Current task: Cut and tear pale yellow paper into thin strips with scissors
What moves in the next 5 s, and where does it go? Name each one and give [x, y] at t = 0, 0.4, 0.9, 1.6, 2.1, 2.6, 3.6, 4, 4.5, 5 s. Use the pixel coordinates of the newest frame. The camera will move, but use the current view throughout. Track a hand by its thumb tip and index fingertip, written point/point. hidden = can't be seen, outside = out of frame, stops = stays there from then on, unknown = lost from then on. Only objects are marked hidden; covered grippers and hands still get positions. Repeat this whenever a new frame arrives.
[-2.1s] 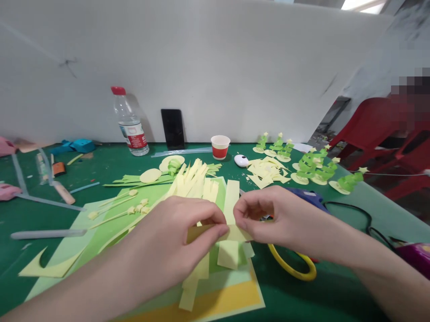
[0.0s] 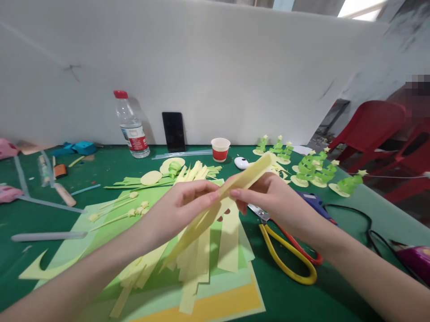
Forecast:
pale yellow paper strip: [218, 204] [214, 207] [216, 200] [233, 207] [224, 183] [229, 217] [234, 200] [188, 183] [210, 200] [214, 209]
left hand: [225, 194]/[231, 206] [225, 204]/[219, 217] [226, 207]/[231, 181] [225, 212]/[232, 217] [214, 193]/[209, 218] [226, 216]/[205, 244] [185, 192]/[164, 217] [180, 183]/[177, 200] [204, 201]/[211, 199] [207, 204]/[206, 213]
right hand: [225, 193]/[225, 197] [249, 170]/[247, 172] [232, 185]/[219, 193] [231, 206]/[232, 212] [284, 146]/[286, 150] [234, 206]/[231, 212] [263, 206]/[277, 213] [273, 176]/[278, 182] [224, 208]/[227, 225] [230, 213]/[245, 237]

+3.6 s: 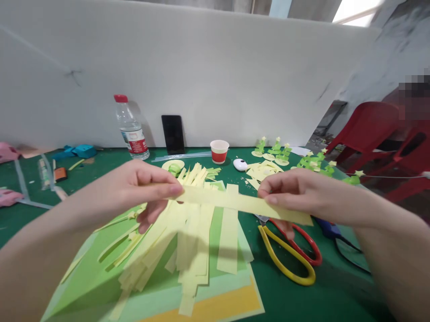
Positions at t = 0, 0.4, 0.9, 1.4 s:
pale yellow paper strip: [232, 201] [187, 185] [209, 201] [213, 210]
left hand: [184, 194]/[164, 219] [180, 185]/[177, 202] [203, 202]/[210, 200] [206, 206]/[205, 214]
right hand: [261, 207]/[274, 214] [270, 177]/[275, 183] [223, 209]/[226, 227] [229, 214]/[244, 237]

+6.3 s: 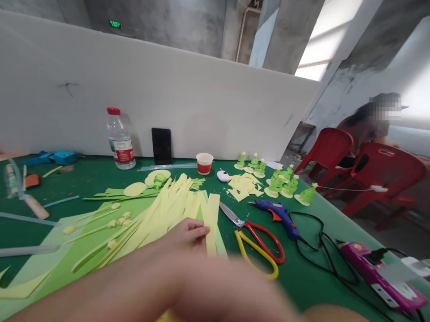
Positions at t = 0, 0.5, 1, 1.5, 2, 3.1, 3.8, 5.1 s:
pale yellow paper strip: [207, 231] [209, 232] [208, 229] [202, 203] [194, 221] hidden hidden hidden
scissors with red and yellow handles: [250, 236] [250, 236] [249, 240] [277, 224] hidden [282, 227] [299, 219] [296, 217]
tiny pale scrap: hidden hidden hidden hidden hidden [241, 216] [231, 230] hidden

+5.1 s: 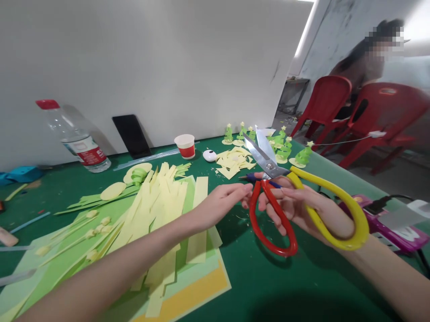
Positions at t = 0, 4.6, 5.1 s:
left hand: [249, 183]/[252, 206] [193, 217]/[184, 227] [197, 215]/[191, 220]

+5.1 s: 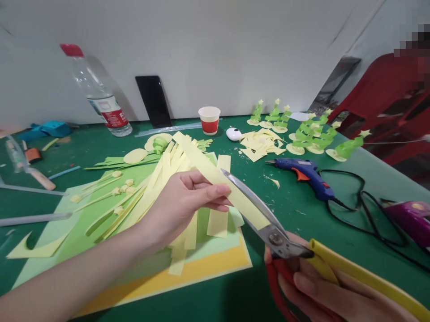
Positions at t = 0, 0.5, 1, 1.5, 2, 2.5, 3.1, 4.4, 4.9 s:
pale yellow paper strip: [220, 182] [186, 144] [198, 158] [201, 170] [189, 161] [208, 169] [230, 186] [234, 205] [233, 204]
scissors with red and yellow handles: hidden [308, 206] [279, 199] [291, 236] stops
left hand: [236, 188]/[227, 191] [196, 143]/[197, 148] [215, 164]/[211, 165] [225, 186]/[224, 177] [226, 198]/[229, 168] [212, 168]/[214, 174] [227, 190]/[223, 218] [237, 210]/[216, 253] [233, 206]/[227, 235]

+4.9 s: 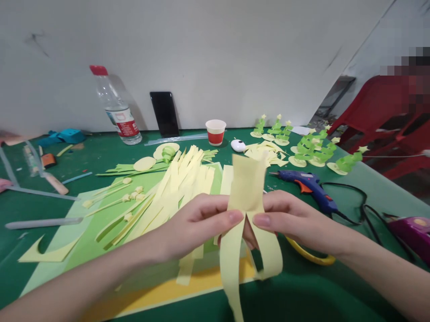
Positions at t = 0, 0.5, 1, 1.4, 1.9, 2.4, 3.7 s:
pale yellow paper strip: [247, 213] [249, 224] [250, 229] [249, 225] [250, 239] [251, 248] [260, 253]
left hand: [247, 215]/[241, 242] [243, 209]/[227, 235] [246, 216]/[231, 240] [244, 226]/[229, 250] [245, 213]/[229, 243] [250, 228]/[229, 252] [241, 201]/[230, 241]
right hand: [244, 221]/[254, 244] [246, 217]/[271, 243] [247, 223]/[263, 251] [252, 229]/[243, 253] [245, 221]/[255, 250] [251, 221]/[282, 241] [235, 220]/[248, 215]

